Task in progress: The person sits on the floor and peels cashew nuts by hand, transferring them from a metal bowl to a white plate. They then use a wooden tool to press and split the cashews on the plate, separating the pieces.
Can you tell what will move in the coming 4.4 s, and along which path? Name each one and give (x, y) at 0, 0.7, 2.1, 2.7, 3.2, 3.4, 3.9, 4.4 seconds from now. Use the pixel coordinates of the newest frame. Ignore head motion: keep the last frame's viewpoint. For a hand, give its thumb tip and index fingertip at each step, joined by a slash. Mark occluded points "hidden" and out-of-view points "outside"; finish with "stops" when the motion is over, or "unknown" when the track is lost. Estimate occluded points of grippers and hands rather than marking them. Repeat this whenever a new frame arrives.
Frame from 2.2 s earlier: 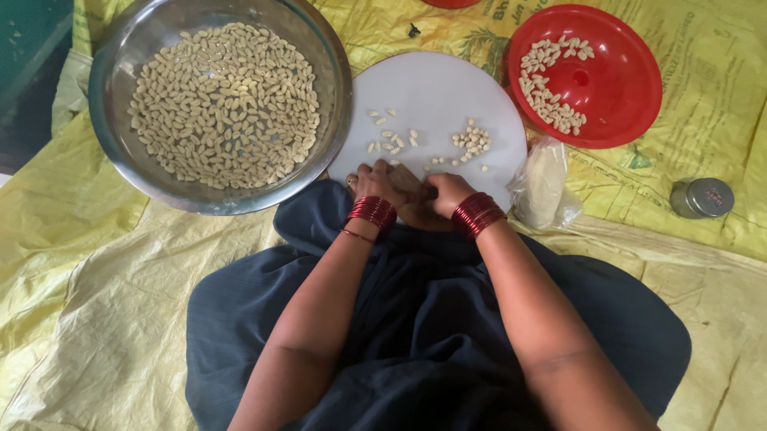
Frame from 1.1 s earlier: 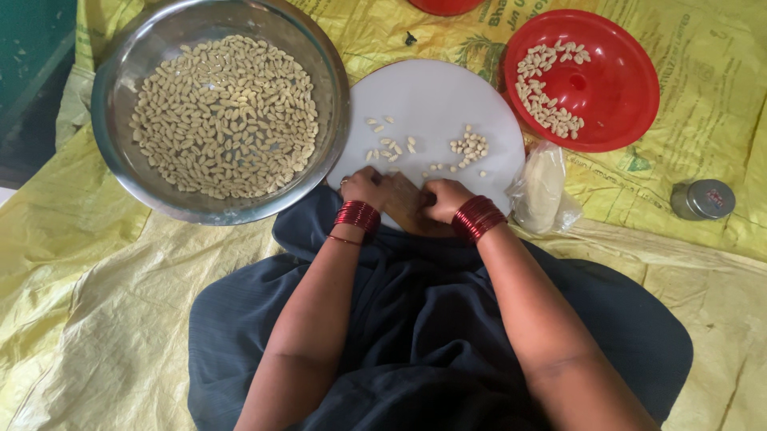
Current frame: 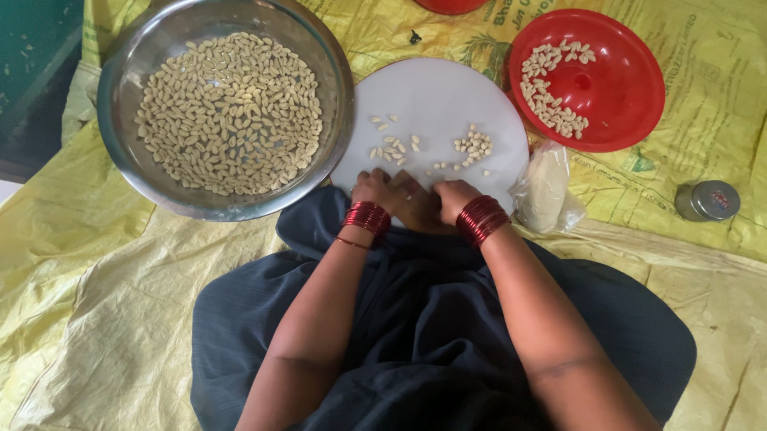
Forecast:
left hand: (412, 187)/(386, 180) (408, 188)/(386, 182) (403, 196)/(387, 183) (415, 195)/(387, 183) (420, 203)/(383, 176) (415, 194)/(386, 175) (409, 193)/(387, 178) (401, 186)/(387, 184)
right hand: (441, 206)/(435, 195) (443, 209)/(437, 198) (432, 179)/(434, 175) (433, 215)/(431, 198) (430, 219)/(430, 199) (430, 219)/(431, 200) (431, 221)/(430, 200) (452, 189)/(449, 179)

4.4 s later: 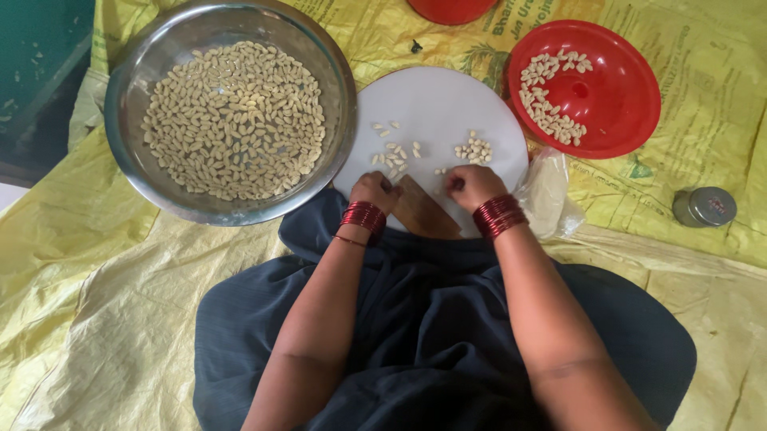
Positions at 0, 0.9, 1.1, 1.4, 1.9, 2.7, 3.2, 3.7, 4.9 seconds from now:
left hand: (400, 192)/(386, 191) (417, 207)/(388, 188) (419, 214)/(388, 184) (416, 208)/(386, 184) (400, 189)/(385, 188) (393, 190)/(399, 168) (406, 208)/(391, 186) (408, 209)/(394, 184) (415, 201)/(395, 186)
right hand: (450, 195)/(447, 186) (439, 215)/(433, 200) (437, 217)/(431, 200) (435, 218)/(430, 200) (435, 217)/(430, 204) (427, 230)/(431, 209) (451, 184)/(451, 173) (445, 187)/(431, 175) (435, 232)/(442, 208)

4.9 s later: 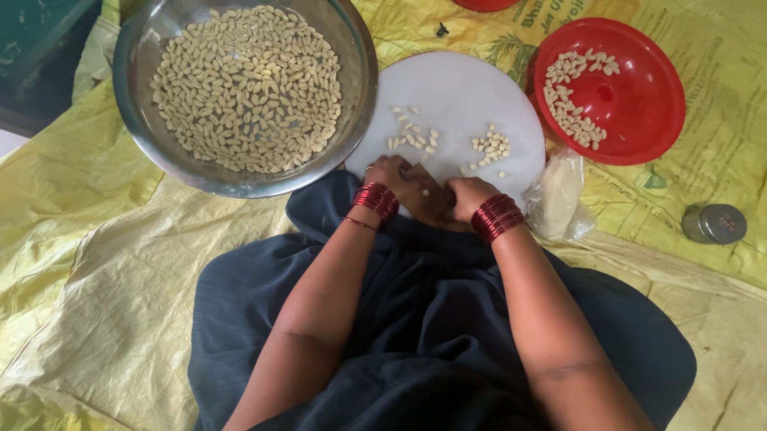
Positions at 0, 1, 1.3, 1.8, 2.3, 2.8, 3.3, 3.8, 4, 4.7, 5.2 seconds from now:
left hand: (425, 186)/(406, 169) (419, 178)/(403, 168) (420, 187)/(400, 169) (402, 153)/(400, 157) (415, 193)/(403, 169) (411, 180)/(406, 166) (421, 186)/(406, 167) (426, 205)/(405, 164) (430, 203)/(403, 168) (418, 172)/(400, 170) (399, 147)/(393, 165)
right hand: (442, 220)/(451, 196) (439, 216)/(449, 193) (442, 214)/(448, 193) (436, 221)/(446, 196) (480, 166)/(484, 166) (463, 186)/(465, 182) (427, 214)/(439, 184) (426, 220)/(442, 190) stops

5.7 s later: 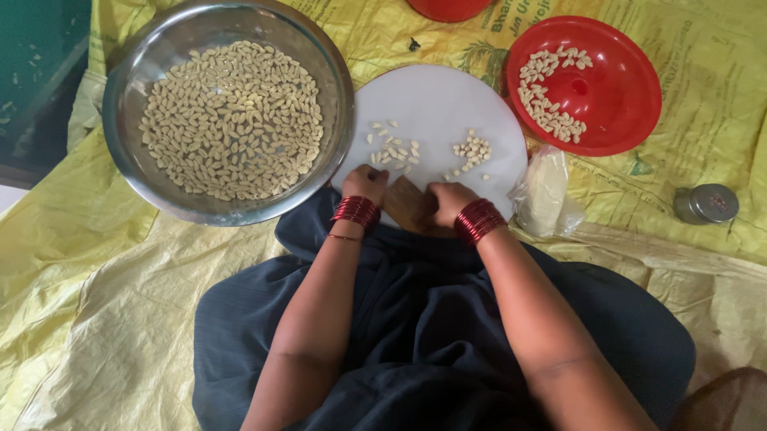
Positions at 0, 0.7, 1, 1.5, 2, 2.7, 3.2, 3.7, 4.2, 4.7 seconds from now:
small pale nut-like piece: hidden hidden (416, 183) (407, 197) (403, 192) (397, 185) hidden hidden hidden hidden
small pale nut-like piece: hidden hidden hidden hidden hidden hidden hidden (456, 170) (420, 181) hidden
left hand: (387, 173)/(378, 174) (406, 206)/(386, 182) (407, 206)/(387, 182) (406, 189)/(387, 180) (416, 204)/(386, 180) (394, 174)/(383, 178) (387, 168)/(384, 178) (399, 188)/(389, 181) (399, 187)/(389, 183) (412, 192)/(389, 183)
right hand: (424, 221)/(430, 198) (443, 180)/(447, 174) (419, 188)/(418, 180) (419, 214)/(420, 185) (415, 216)/(426, 191) (412, 217)/(428, 196) (412, 220)/(428, 201) (461, 168)/(463, 161) (425, 185)/(423, 179) (419, 220)/(424, 199)

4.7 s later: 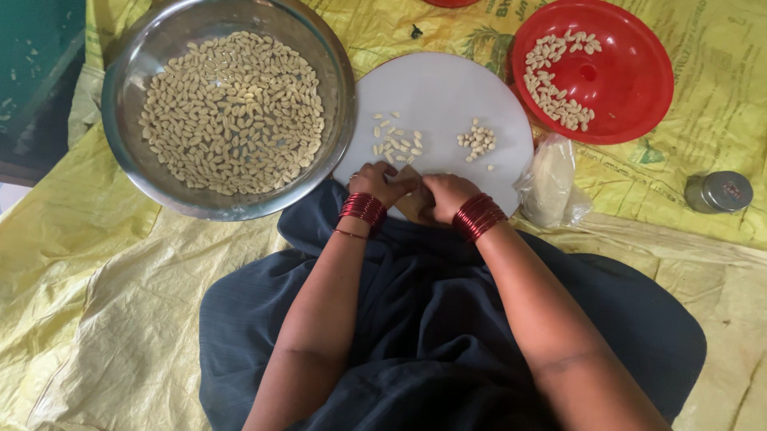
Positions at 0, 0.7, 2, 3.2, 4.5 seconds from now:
left hand: (416, 186)/(392, 177) (418, 193)/(391, 174) (402, 186)/(390, 179) (418, 207)/(386, 175) (388, 171)/(389, 168)
right hand: (424, 215)/(429, 193) (424, 215)/(442, 187) (470, 164)/(472, 162) (431, 214)/(438, 188) (427, 225)/(440, 192)

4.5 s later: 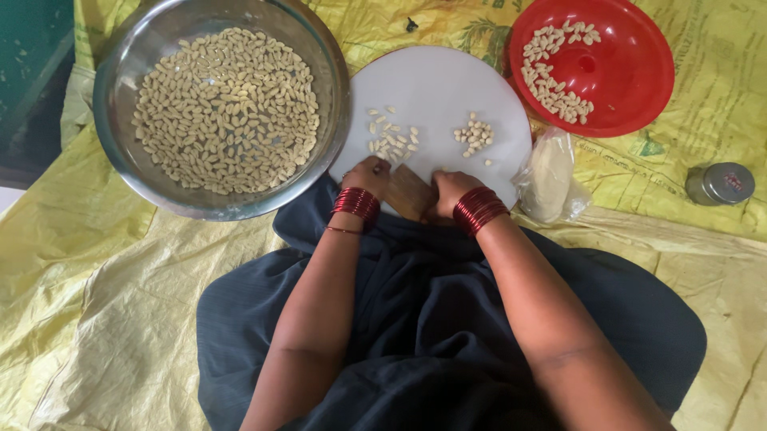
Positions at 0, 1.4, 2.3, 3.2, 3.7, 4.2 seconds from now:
left hand: (385, 169)/(386, 165) (400, 192)/(386, 177) (416, 200)/(382, 172) (396, 173)/(380, 173) (402, 191)/(385, 178) (400, 190)/(386, 176)
right hand: (424, 222)/(438, 189) (423, 179)/(422, 172) (436, 206)/(441, 187) (430, 214)/(439, 187) (478, 170)/(495, 162) (473, 166)/(478, 164)

